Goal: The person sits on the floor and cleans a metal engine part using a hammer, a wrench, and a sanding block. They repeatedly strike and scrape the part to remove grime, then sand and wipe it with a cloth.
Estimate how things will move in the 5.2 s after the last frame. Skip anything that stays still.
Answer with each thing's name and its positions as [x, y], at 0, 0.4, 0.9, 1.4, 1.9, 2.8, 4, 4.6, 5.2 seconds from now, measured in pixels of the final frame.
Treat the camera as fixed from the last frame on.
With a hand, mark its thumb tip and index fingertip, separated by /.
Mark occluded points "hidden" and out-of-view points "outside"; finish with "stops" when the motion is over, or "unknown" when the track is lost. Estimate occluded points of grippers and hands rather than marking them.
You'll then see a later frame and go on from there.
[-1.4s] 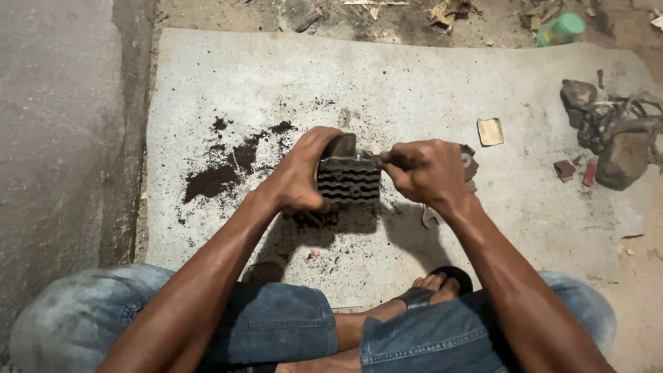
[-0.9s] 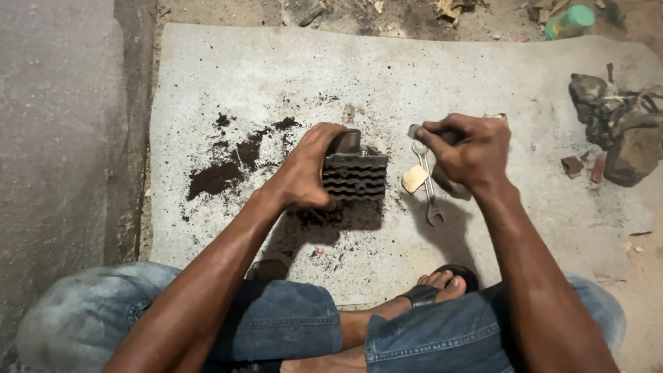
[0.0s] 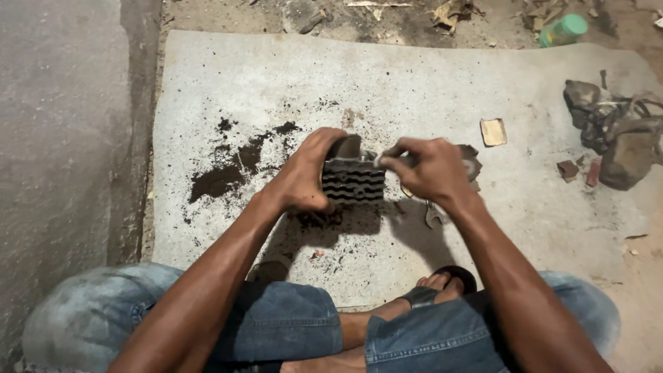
flat metal scraper blade: [396, 162] [393, 158] [386, 159] [383, 158] [383, 158] [380, 155] [376, 154] [376, 155] [369, 157]
right hand: [382, 159]/[386, 160] [403, 177]/[387, 150] [397, 162]/[365, 149] [389, 170]/[367, 151] [390, 168]/[370, 156] [385, 163]/[362, 149] [373, 163]/[365, 145] [383, 159]/[369, 150] [395, 164]/[395, 167]

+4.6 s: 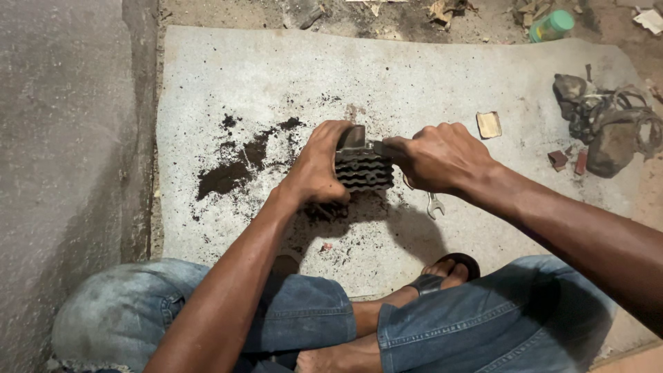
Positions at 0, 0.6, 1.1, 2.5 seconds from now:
flat metal scraper blade: [387, 149] [380, 150] [380, 152] [372, 153]
left hand: [346, 192]/[349, 124] [351, 195]/[353, 127] stops
right hand: [396, 152]/[380, 144] [407, 157]/[406, 161] [393, 156]/[365, 145] [404, 155]/[370, 150]

